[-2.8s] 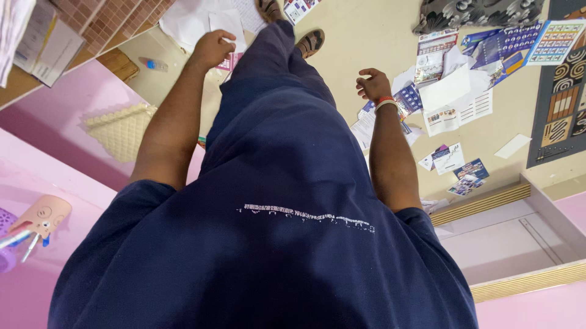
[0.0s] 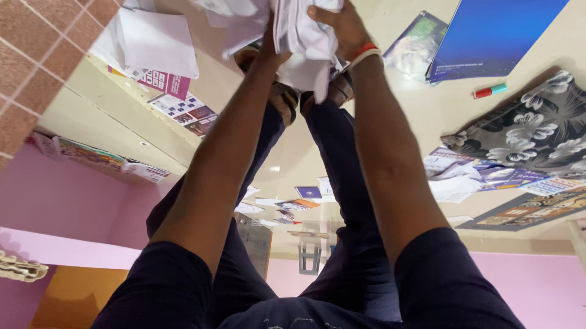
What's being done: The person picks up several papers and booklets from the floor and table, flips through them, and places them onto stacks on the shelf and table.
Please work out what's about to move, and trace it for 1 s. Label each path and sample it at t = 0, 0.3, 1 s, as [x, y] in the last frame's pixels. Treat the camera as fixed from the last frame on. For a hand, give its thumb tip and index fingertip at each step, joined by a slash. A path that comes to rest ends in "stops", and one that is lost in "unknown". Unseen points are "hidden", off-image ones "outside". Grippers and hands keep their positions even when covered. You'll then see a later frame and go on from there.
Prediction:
bunch of crumpled white papers: [298, 32] [317, 59] outside
right hand: [313, 18]/[317, 1] [336, 39]/[334, 22] outside/[429, 312]

